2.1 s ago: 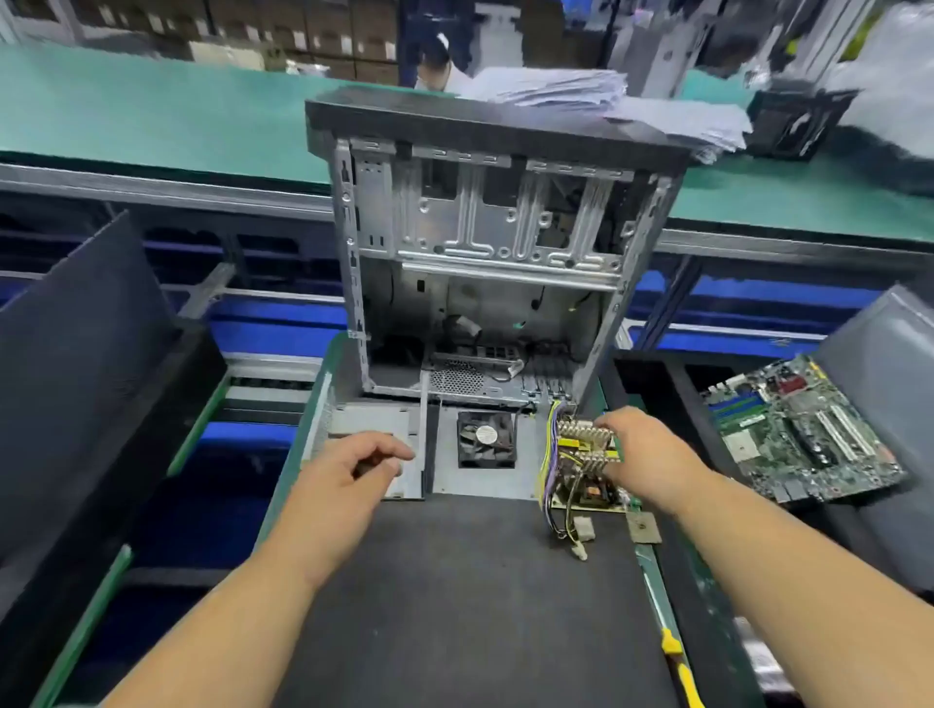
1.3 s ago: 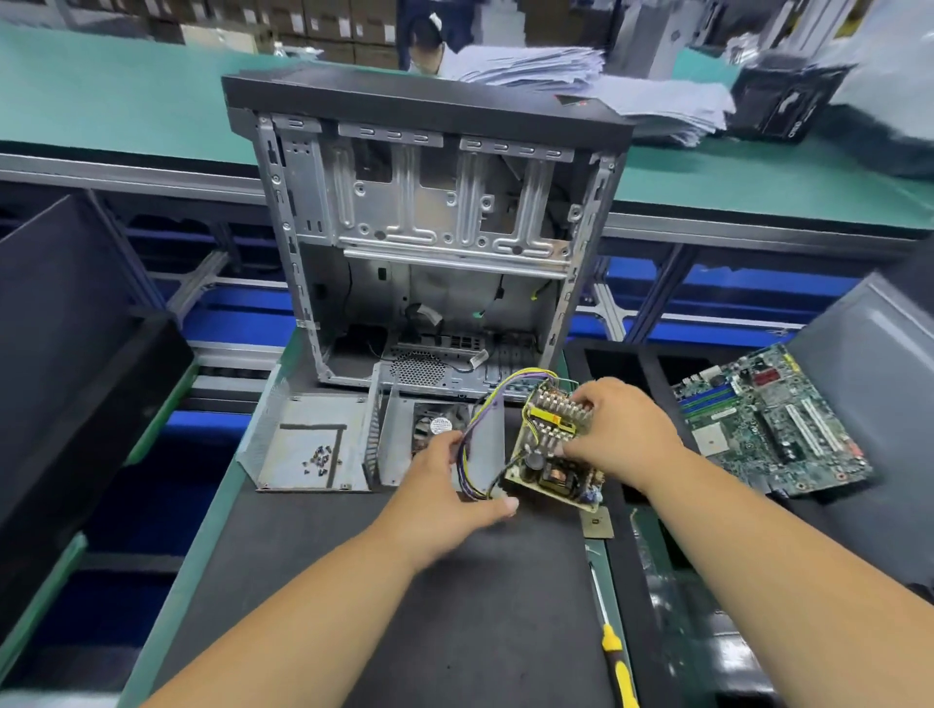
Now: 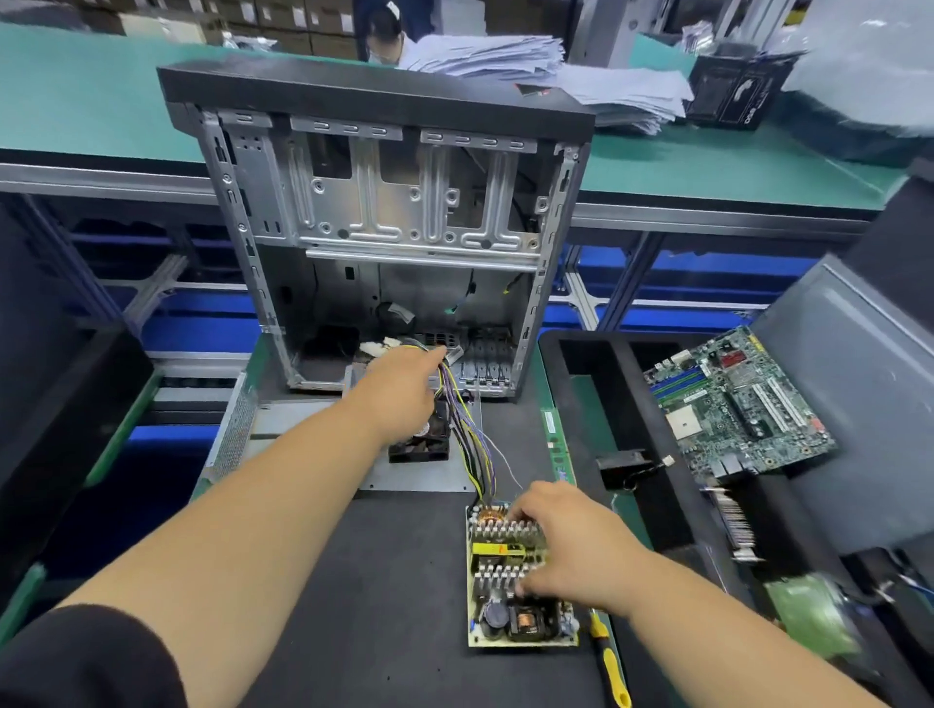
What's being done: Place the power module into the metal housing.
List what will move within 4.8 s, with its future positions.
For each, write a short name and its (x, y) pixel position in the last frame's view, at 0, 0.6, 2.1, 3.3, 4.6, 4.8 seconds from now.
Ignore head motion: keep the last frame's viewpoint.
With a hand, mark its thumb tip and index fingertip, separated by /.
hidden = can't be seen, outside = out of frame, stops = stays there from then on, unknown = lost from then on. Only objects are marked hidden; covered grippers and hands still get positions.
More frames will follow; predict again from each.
power module circuit board with wires: (520, 575) (512, 574) (485, 536) stops
gray metal housing: (270, 435) (270, 435) (258, 484) (256, 477) (220, 487) (197, 470)
bunch of small black screws: (285, 488) (285, 488) (285, 488) (282, 505) (230, 523) (200, 507)
left hand: (424, 389)/(437, 347) (384, 397)/(407, 350) (207, 499)/(196, 482) (230, 464)/(224, 471) (159, 508)/(149, 504) (141, 498)/(131, 494)
right hand: (516, 580)/(503, 512) (484, 537)/(492, 496) (284, 481)/(268, 472) (262, 517)/(270, 498) (227, 503)/(211, 508) (226, 503)/(209, 507)

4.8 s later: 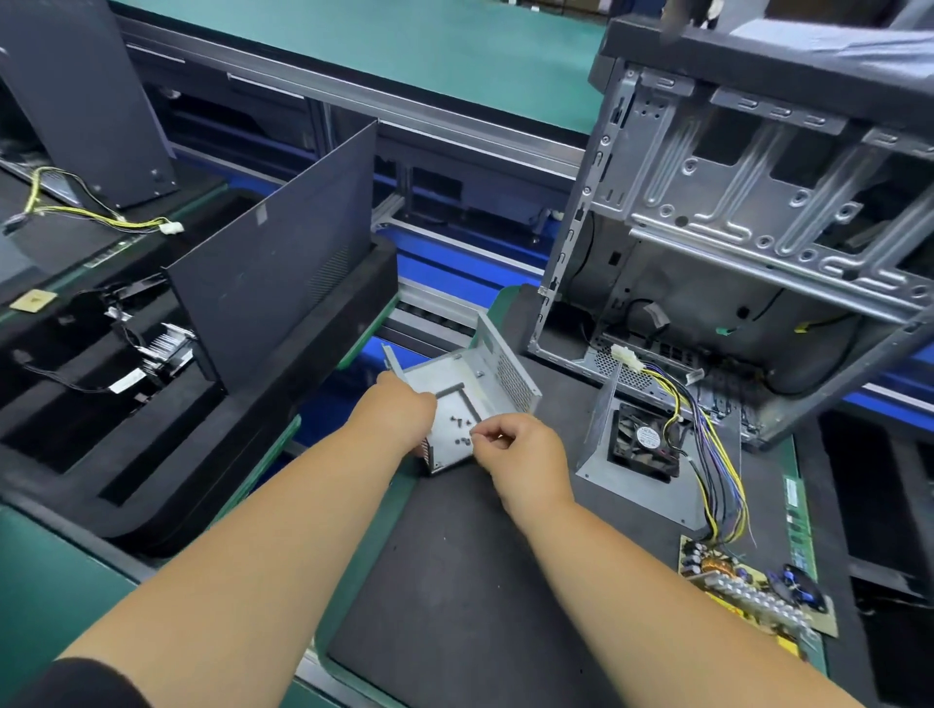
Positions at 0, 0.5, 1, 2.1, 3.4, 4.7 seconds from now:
gray metal housing: (460, 399) (434, 388) (441, 392) (464, 406) (469, 405) (428, 390)
bunch of small black screws: (461, 432) (436, 421) (442, 427) (466, 438) (461, 443) (516, 445)
left hand: (416, 403)/(401, 396) (394, 393)/(378, 387) (401, 396)/(384, 390) (429, 414)/(409, 404) (425, 410)/(411, 400) (388, 393)/(366, 384)
right hand: (478, 437)/(472, 437) (525, 441)/(514, 444) (518, 438)/(514, 438) (492, 434)/(470, 417) (450, 450)/(453, 431) (527, 443)/(520, 445)

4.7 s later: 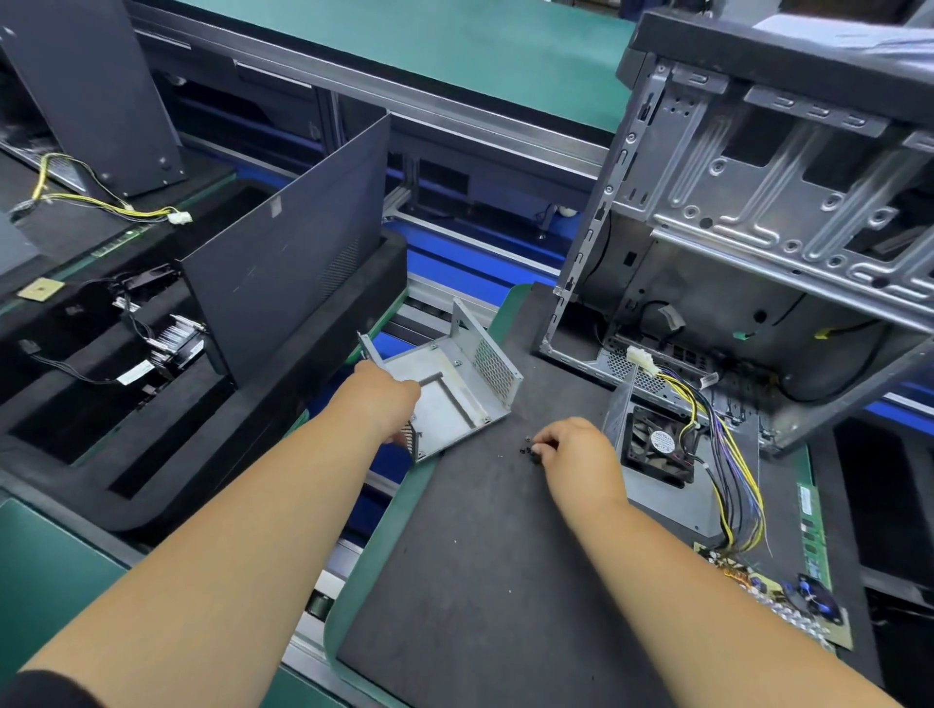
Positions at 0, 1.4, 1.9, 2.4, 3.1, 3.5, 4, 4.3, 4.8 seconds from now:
power module circuit board with wires: (762, 599) (762, 599) (762, 599) (762, 599) (746, 652) (732, 634) (821, 627) (859, 583) (864, 526)
gray metal housing: (441, 390) (479, 399) (426, 388) (468, 419) (615, 664) (615, 643) (648, 656) (671, 676) (678, 694)
left hand: (401, 392)/(378, 383) (437, 404)/(419, 398) (382, 391)/(365, 384) (410, 408)/(404, 398) (524, 598)/(523, 572) (540, 576)/(552, 520) (594, 596)/(591, 535) (627, 551)/(587, 487) (707, 425)/(655, 311)
right hand: (539, 445)/(532, 447) (457, 441)/(450, 432) (535, 429)/(527, 429) (575, 426)/(576, 435) (779, 628)/(788, 583) (751, 675)/(766, 580) (849, 677)/(872, 578) (902, 632)/(933, 536) outside

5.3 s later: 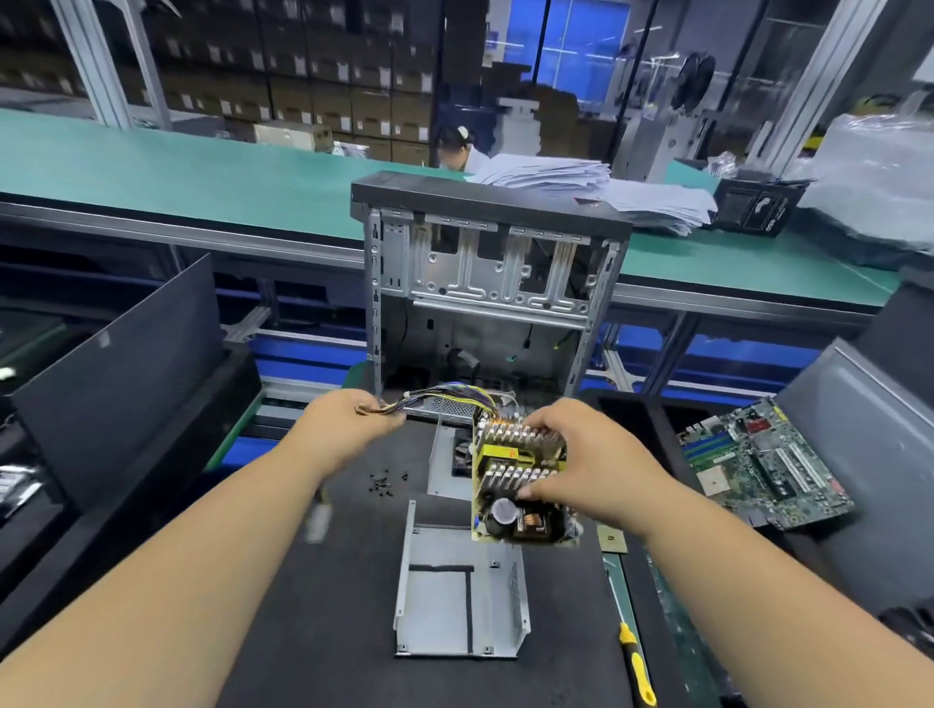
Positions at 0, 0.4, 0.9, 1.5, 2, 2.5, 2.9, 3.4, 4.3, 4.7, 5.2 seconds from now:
power module circuit board with wires: (522, 479) (464, 545) (462, 576) (445, 580) (451, 586) (452, 586) (452, 586) stops
left hand: (402, 414)/(365, 430) (342, 447)/(341, 440) (352, 503)/(347, 495) (438, 594)/(450, 521) (448, 599)/(435, 541) (451, 601)/(442, 540) (452, 606)/(448, 542) (412, 503)/(426, 481) (413, 530)/(416, 484) (413, 533)/(417, 486) (416, 528)/(418, 478)
right hand: (514, 489)/(518, 417) (453, 551)/(457, 478) (442, 586)/(451, 515) (439, 595)/(446, 527) (469, 533)/(475, 482) (523, 512)/(496, 502) (468, 579)/(454, 523) (448, 600)/(451, 529) (444, 604)/(447, 530) (443, 607)/(446, 528) (440, 572)/(450, 512)

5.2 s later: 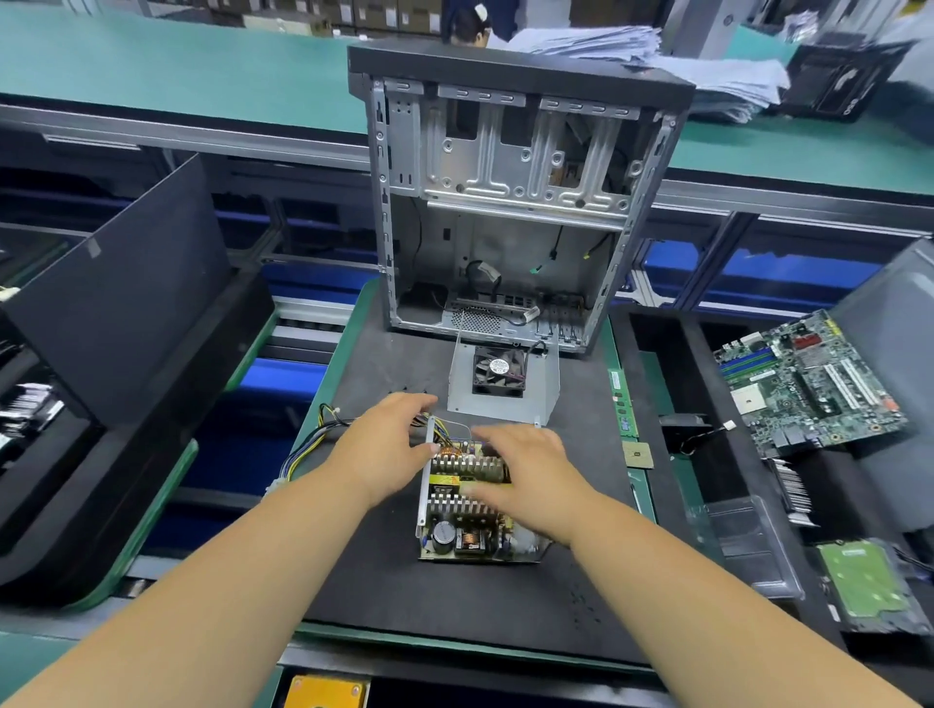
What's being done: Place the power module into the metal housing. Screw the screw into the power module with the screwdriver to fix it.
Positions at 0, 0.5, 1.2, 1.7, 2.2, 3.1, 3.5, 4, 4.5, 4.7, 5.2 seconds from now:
power module circuit board with wires: (466, 499) (482, 511) (475, 505) stops
yellow and black screwdriver: hidden (656, 557) (676, 506) (563, 424) (447, 315) (420, 345) (450, 293) (590, 306) (722, 352) (757, 371) (807, 417)
single small black screw: hidden hidden hidden hidden hidden (389, 369) (395, 318) (507, 334) (616, 367) (642, 383) (667, 432)
left hand: (434, 443)/(435, 394) (538, 456)/(551, 427) (593, 471)/(605, 459) (468, 404)/(479, 410) (356, 330)/(366, 335) (343, 354)/(355, 349) (367, 340)/(381, 339) (490, 335)/(507, 338) (599, 370)/(607, 370) (624, 382)/(628, 382) (639, 427)/(645, 428)
right hand: (460, 484)/(470, 426) (642, 507)/(646, 487) (679, 519)/(671, 511) (586, 433)/(586, 412) (463, 299)/(460, 307) (422, 339)/(424, 344) (475, 278)/(473, 299) (624, 288)/(608, 312) (761, 335)/(739, 360) (799, 351)/(776, 376) (819, 409)/(813, 407)

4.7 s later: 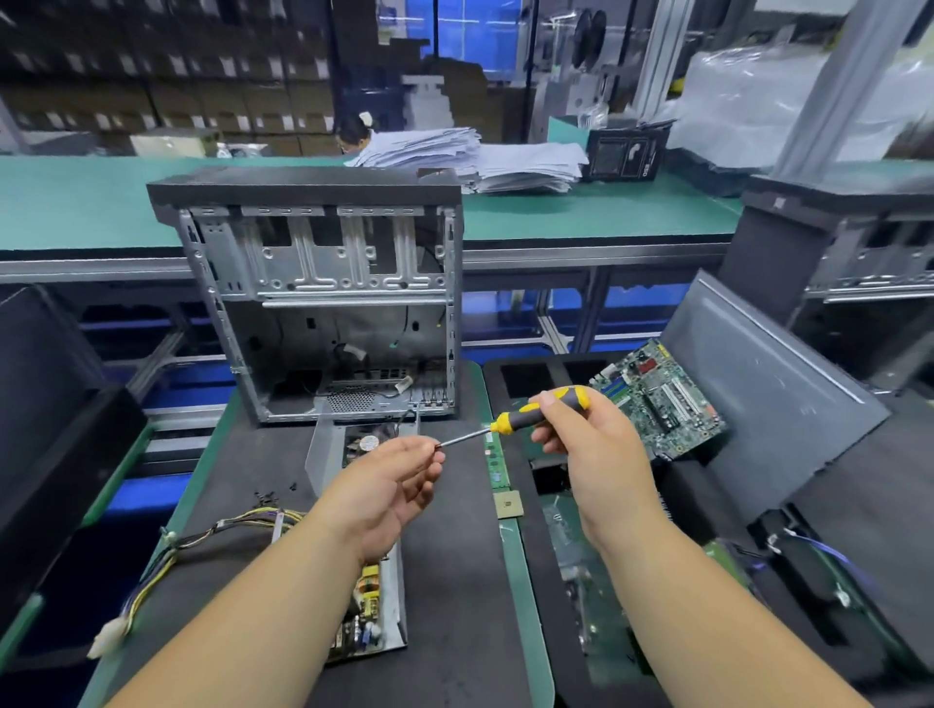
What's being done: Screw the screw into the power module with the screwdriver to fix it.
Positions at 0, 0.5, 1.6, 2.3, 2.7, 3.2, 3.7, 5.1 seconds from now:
yellow and black screwdriver: (512, 420) (527, 457) (382, 562) (372, 597) (372, 600) (368, 606) stops
single small black screw: (438, 447) (443, 493) (334, 615) (336, 656) (339, 656) (337, 657) (342, 656) (350, 652)
left hand: (435, 447)/(436, 446) (434, 490)/(441, 489) (343, 601)/(347, 523) (351, 593)/(349, 531) stops
right hand: (545, 396)/(537, 421) (551, 447)/(543, 447) (394, 540)/(398, 544) (375, 579)/(385, 579) (375, 586)/(384, 585) (367, 596)/(373, 590) (379, 589)/(379, 586) (349, 563)/(379, 559)

